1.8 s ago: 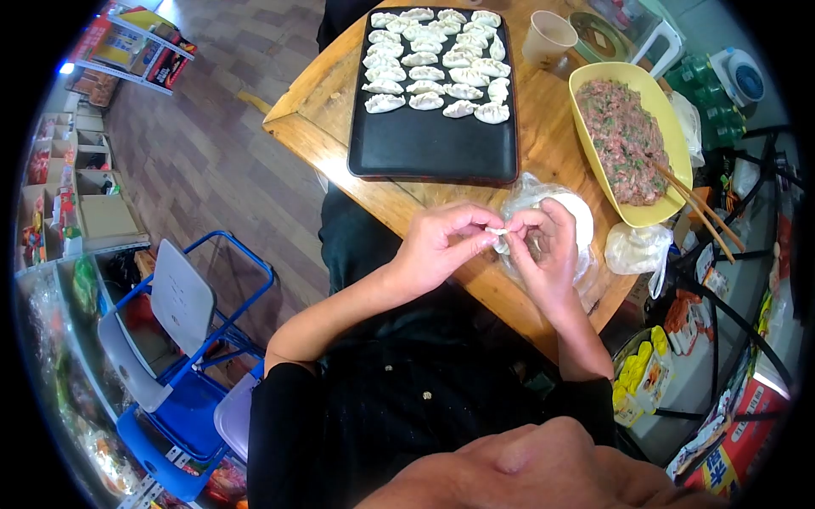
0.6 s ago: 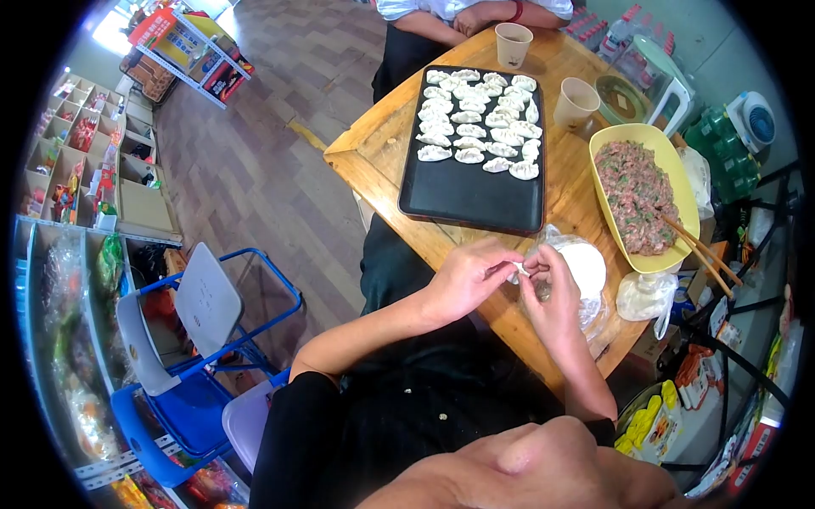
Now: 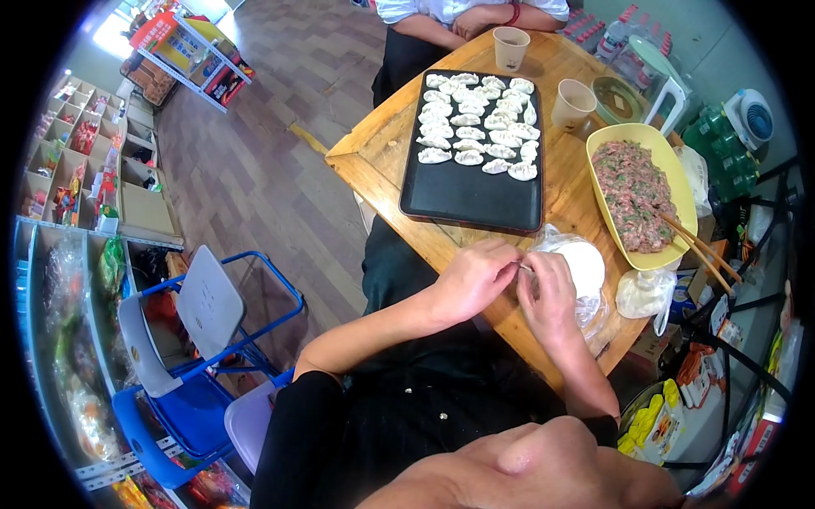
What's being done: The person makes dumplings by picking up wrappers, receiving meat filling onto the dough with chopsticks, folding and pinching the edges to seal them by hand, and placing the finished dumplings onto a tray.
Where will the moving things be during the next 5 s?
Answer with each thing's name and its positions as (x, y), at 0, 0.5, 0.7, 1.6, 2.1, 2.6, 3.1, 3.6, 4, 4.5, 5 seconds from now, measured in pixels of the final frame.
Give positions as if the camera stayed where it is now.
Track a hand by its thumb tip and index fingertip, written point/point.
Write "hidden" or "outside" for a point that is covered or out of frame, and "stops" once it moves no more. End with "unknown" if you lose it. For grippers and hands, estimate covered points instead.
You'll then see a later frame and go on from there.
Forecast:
folded dumpling: (523, 268) (519, 256) (519, 260) (437, 171) (436, 168) stops
left hand: (512, 267)/(514, 260) (512, 259)/(522, 242) (518, 274)/(533, 247) (440, 176)/(443, 166) (439, 174)/(443, 159) (422, 148)/(432, 144) (431, 150)/(436, 145) (574, 298)/(585, 289) (583, 303)/(592, 285) (601, 292)/(606, 278) (599, 286)/(603, 273)
right hand: (526, 274)/(529, 252) (526, 279)/(533, 241) (528, 285)/(535, 243) (527, 292)/(523, 277) (513, 300)/(511, 289) (513, 301)/(509, 291) (511, 307)/(508, 296) (483, 369)/(487, 363) (485, 369)/(493, 366) (487, 360)/(493, 359) (489, 355)/(495, 354)

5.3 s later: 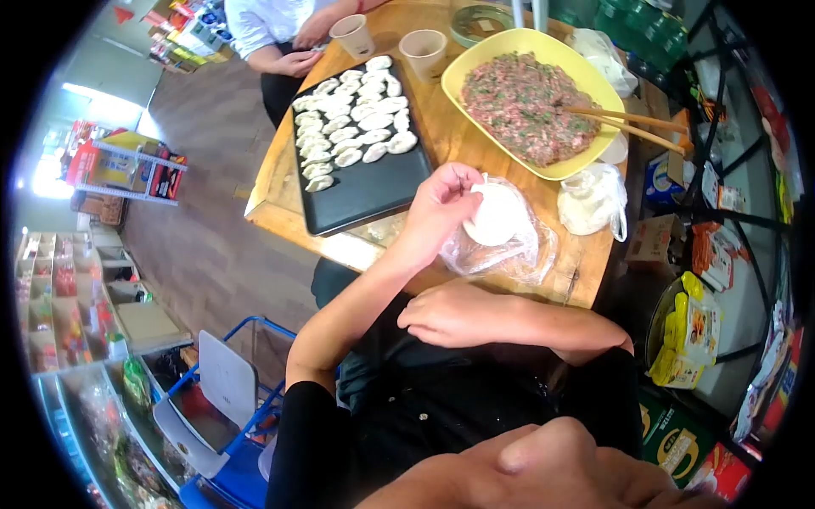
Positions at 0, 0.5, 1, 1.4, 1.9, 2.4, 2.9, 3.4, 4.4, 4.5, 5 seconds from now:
round dumpling wrapper: (492, 213) (412, 231) (407, 270) (410, 300) (395, 297) (417, 286) (407, 238) (485, 158) (476, 184) (475, 185) (474, 202)
pair of wooden chopsticks: (630, 123) (630, 123) (630, 123) (630, 123) (630, 123) (630, 123) (630, 123) (623, 108) (619, 154) (619, 145) (632, 136)
left hand: (482, 200)/(480, 183) (349, 251)/(375, 208) (348, 312)/(357, 278) (339, 330)/(357, 287) (331, 320)/(368, 308) (355, 318)/(390, 301) (351, 257)/(386, 234) (418, 155)/(470, 136) (407, 189)/(475, 161) (411, 190)/(475, 164) (420, 199)/(460, 180)
right hand: (417, 330)/(417, 326) (406, 292)/(384, 263) (372, 309)/(373, 309) (345, 352)/(344, 340) (337, 334)/(339, 324) (378, 322)/(381, 312) (618, 200)/(633, 173) (608, 100)/(601, 95) (599, 141)/(600, 125) (593, 130)/(593, 117) (625, 122)/(622, 118)

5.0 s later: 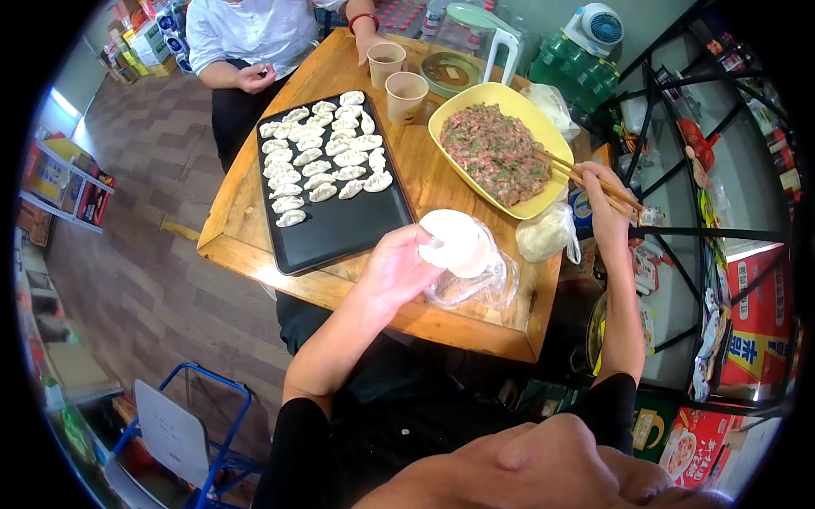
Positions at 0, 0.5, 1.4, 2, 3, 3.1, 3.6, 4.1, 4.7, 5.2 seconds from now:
pair of wooden chopsticks: (588, 182) (580, 178) (565, 151) (568, 153) (532, 226) (535, 226) (537, 217) stops
left hand: (426, 237)/(455, 220) (431, 242)/(466, 228) (430, 235)/(469, 221) (426, 229)/(464, 212) (426, 204)/(474, 214) (427, 205)/(473, 214) (426, 205)/(468, 210) (423, 203)/(465, 208) (429, 204)/(472, 214) (423, 204)/(464, 211)
right hand: (588, 174)/(584, 169) (578, 170)/(571, 164) (571, 142)/(563, 135) (579, 148)/(572, 139) (560, 212)/(546, 206) (561, 212)/(548, 205) (561, 203)/(551, 193) (560, 200)/(549, 191) (563, 197)/(553, 186) (568, 205)/(559, 184)

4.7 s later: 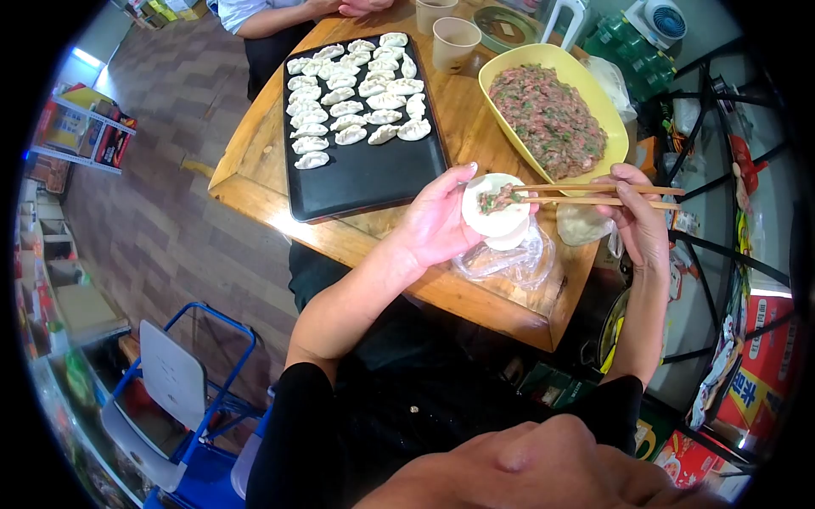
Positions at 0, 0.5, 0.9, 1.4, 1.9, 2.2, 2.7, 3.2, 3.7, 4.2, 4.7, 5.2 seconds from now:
round dumpling wrapper: (495, 205) (492, 200) (493, 201) (492, 199) (495, 203) (495, 201) (497, 203) (500, 204) (491, 216) (481, 228) (476, 229) (463, 236)
pair of wooden chopsticks: (596, 195) (596, 199) (596, 211) (593, 213) (604, 212) (603, 212) (585, 210) (620, 205) (622, 240) (627, 205) (663, 153) (665, 138)
right hand: (620, 183)/(610, 168) (624, 194)/(617, 168) (619, 213)/(617, 172) (614, 221)/(605, 206) (638, 215)/(629, 200) (636, 216)/(623, 206) (615, 209)/(603, 202) (658, 207)/(644, 194) (661, 246)/(648, 231) (687, 197)/(663, 182) (685, 149)/(675, 133) (688, 133)/(669, 120)

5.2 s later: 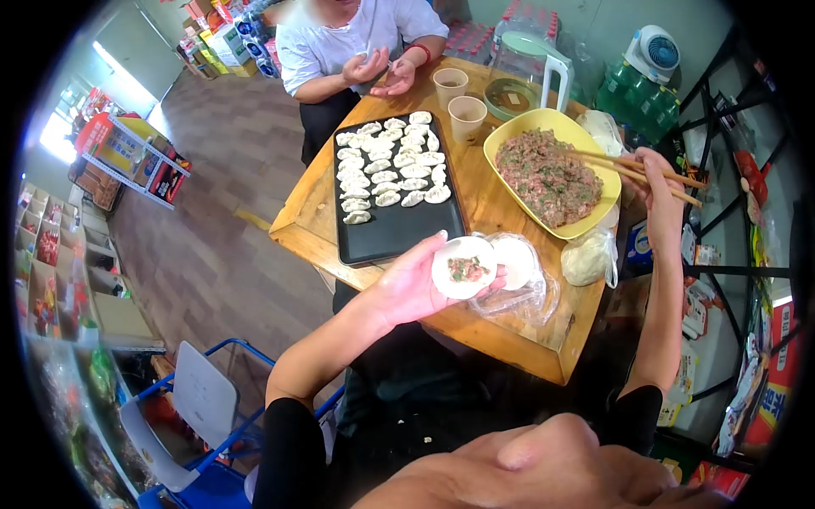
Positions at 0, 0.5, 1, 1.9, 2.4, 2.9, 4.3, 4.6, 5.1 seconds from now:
round dumpling wrapper: (463, 267) (459, 281) (455, 294) (463, 282) (468, 276) (477, 276) (465, 279) (459, 283) (462, 297)
pair of wooden chopsticks: (632, 169) (611, 154) (602, 158) (588, 158) (597, 177) (577, 254) (558, 267) (568, 265) (633, 211)
right hand: (650, 158)/(635, 152) (620, 143)/(612, 137) (611, 148)/(602, 143) (597, 149)/(588, 145) (630, 175)/(618, 167) (595, 239)/(581, 233) (592, 248)/(581, 241) (611, 244)/(599, 238) (640, 198)/(632, 192)

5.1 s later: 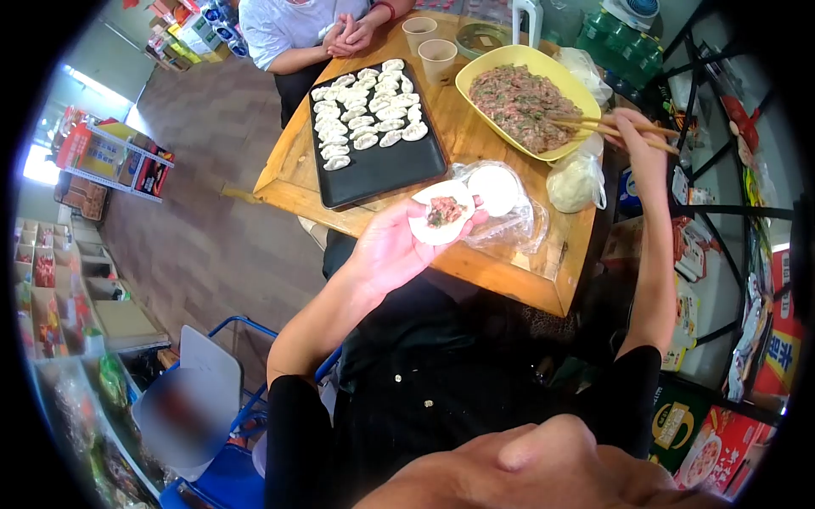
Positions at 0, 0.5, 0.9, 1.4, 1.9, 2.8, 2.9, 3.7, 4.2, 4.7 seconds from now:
round dumpling wrapper: (442, 213) (461, 230) (482, 247) (452, 263) (454, 248) (440, 183) (442, 188) (480, 154) (474, 156) (480, 148)
pair of wooden chopsticks: (614, 129) (595, 124) stops
left hand: (428, 204)/(465, 189) (432, 199)/(491, 202) (481, 241)/(489, 220) (446, 282)/(460, 252) (437, 281)/(457, 253) (427, 151)/(438, 122) (432, 95)/(435, 74) (462, 66)/(440, 58) (465, 63)/(433, 62) (448, 54)/(452, 55)
right hand: (619, 116)/(610, 111) (564, 187)/(538, 193) (513, 212)/(457, 207) (488, 206)/(433, 210) (477, 196)/(431, 208) (453, 152)/(418, 158) (453, 154)/(416, 160) (518, 117)/(458, 121) (508, 117)/(451, 126) (515, 113)/(460, 120)

